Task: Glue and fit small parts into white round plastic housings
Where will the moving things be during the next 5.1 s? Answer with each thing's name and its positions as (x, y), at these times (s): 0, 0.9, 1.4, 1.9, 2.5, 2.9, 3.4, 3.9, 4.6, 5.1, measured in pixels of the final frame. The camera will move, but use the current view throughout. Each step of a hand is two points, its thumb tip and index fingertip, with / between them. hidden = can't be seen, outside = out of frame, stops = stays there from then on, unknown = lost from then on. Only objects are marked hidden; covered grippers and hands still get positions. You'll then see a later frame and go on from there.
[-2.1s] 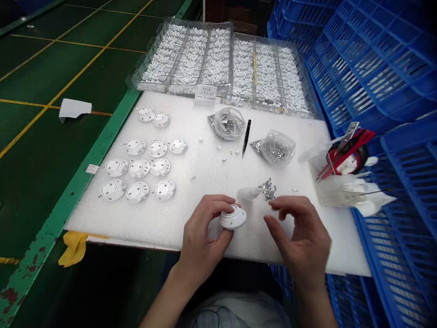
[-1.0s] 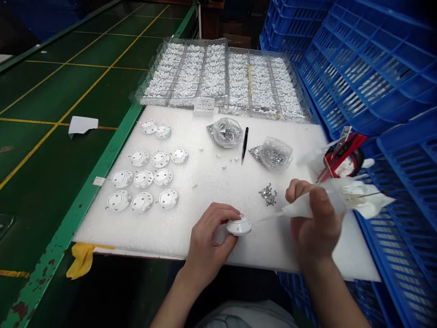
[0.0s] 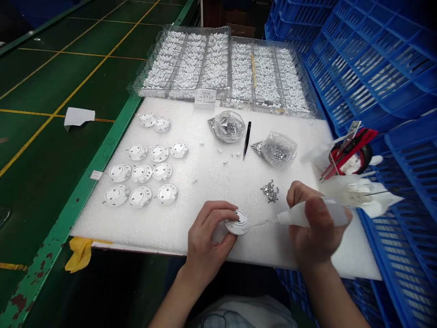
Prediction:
translucent glue squeeze bottle: (313, 214) (311, 214) (284, 174) (249, 191) stops
left hand: (235, 222)/(241, 222) (236, 222)/(242, 222) (237, 220)/(239, 223) (232, 217)/(230, 217) (232, 219)/(234, 217) (232, 220)/(236, 219) stops
right hand: (305, 196)/(310, 226) (303, 197)/(310, 227) (280, 181)/(269, 173) (245, 199)/(249, 178) (263, 186)/(260, 190) (272, 207)/(268, 210) (275, 213)/(272, 215) (271, 211)/(267, 214) (271, 214)/(263, 211) (272, 213)/(269, 218)

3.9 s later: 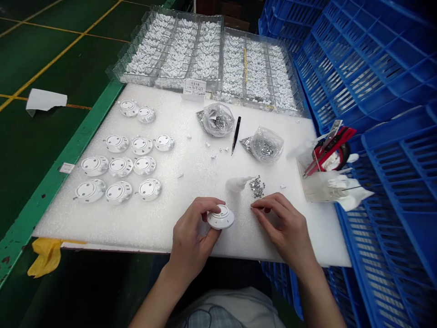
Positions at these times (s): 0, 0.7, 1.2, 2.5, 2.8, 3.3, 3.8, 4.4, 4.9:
white round plastic housing: (221, 217) (220, 217) (222, 218) (228, 222) (231, 226) (230, 226) (227, 222) (228, 223) (241, 234)
tiny silver part: (251, 209) (251, 211) (252, 210) (238, 225) hidden hidden hidden hidden hidden
left hand: (218, 216)/(220, 215) (220, 215)/(221, 215) (220, 217)/(223, 216) (230, 221)/(232, 216) (232, 225)/(235, 222) (228, 225)/(234, 221) (226, 220)/(230, 219) (226, 222)/(227, 220) (245, 253)/(241, 229)
right hand: (256, 207)/(252, 210) (256, 210)/(248, 207) (257, 209)/(254, 214) (236, 226)/(238, 228) (236, 232)/(243, 232) (236, 231)/(242, 230) (239, 228)/(238, 228) (240, 228)/(240, 219) (248, 225)/(243, 224)

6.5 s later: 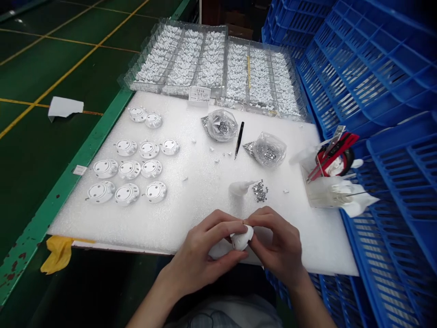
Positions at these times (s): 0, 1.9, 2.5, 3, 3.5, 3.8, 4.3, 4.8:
white round plastic housing: (242, 237) (227, 215) (227, 213) (226, 215) (226, 212) (227, 210) stops
translucent glue squeeze bottle: (238, 190) (238, 190) (238, 190) (238, 190) (278, 186) (323, 175) (302, 160) (311, 202)
left hand: (245, 251)/(253, 232) (224, 210)/(223, 202) (223, 209)/(222, 202) (223, 209)/(223, 202) (223, 206)/(225, 201) (222, 201)/(222, 199) (228, 198)/(227, 201) (224, 198)/(224, 205)

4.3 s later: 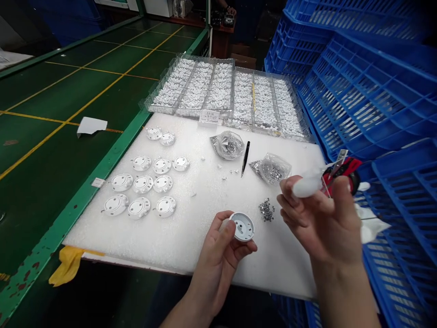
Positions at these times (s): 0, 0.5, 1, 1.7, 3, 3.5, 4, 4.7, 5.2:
translucent glue squeeze bottle: (309, 186) (319, 227) (304, 232) (300, 231) (247, 205) stops
thin metal rod: (367, 220) (367, 220) (367, 220) (367, 220) (373, 218) (327, 223) (267, 230) hidden hidden
right hand: (335, 180)/(293, 193) (321, 209)/(315, 239) (297, 217)/(299, 245) (292, 213)/(297, 244) (364, 218)/(381, 210) unknown

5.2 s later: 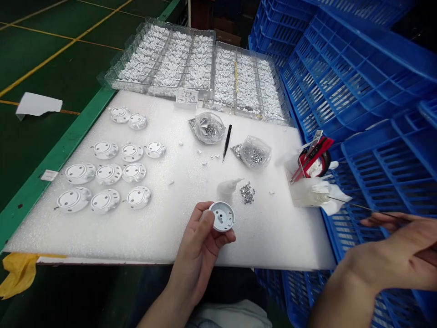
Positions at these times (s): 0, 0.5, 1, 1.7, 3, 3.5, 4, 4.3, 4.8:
white round plastic housing: (221, 217) (235, 231) (227, 228) (215, 226) (214, 224) (213, 224) (214, 224) (214, 225) (212, 229)
translucent glue squeeze bottle: (227, 190) (227, 190) (227, 190) (227, 191) (281, 218) (279, 218) (287, 212) (283, 191) (225, 197)
left hand: (214, 208)/(215, 210) (239, 231)/(234, 223) (224, 233)/(228, 221) (211, 226)/(220, 224) (210, 227)/(217, 224) (210, 226)/(216, 224) (208, 227)/(216, 225) (210, 227)/(216, 225) (208, 230)/(211, 230)

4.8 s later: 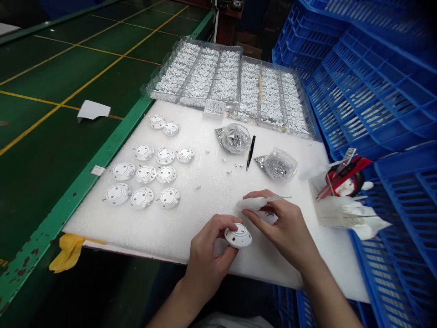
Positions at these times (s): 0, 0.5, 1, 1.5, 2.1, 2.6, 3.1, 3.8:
white round plastic housing: (238, 235) (236, 237) (235, 237) (241, 241) (242, 240) (243, 241) stops
translucent glue squeeze bottle: (251, 205) (228, 199) stops
tiny white peg: hidden hidden (234, 165) (258, 214) (248, 221) (249, 222) stops
left hand: (234, 236)/(238, 236) (233, 237)/(236, 237) (233, 238)/(235, 238) (236, 238)/(252, 231) (241, 238)/(256, 226) (243, 240)/(257, 228) (244, 241)/(261, 230) (240, 240)/(260, 228)
right hand: (242, 209)/(243, 205) (250, 191)/(245, 182) (236, 164)/(234, 170) (262, 214)/(258, 215) (252, 217)/(245, 216) (253, 221)/(244, 218) (255, 220)/(252, 223) (284, 225)/(279, 221)

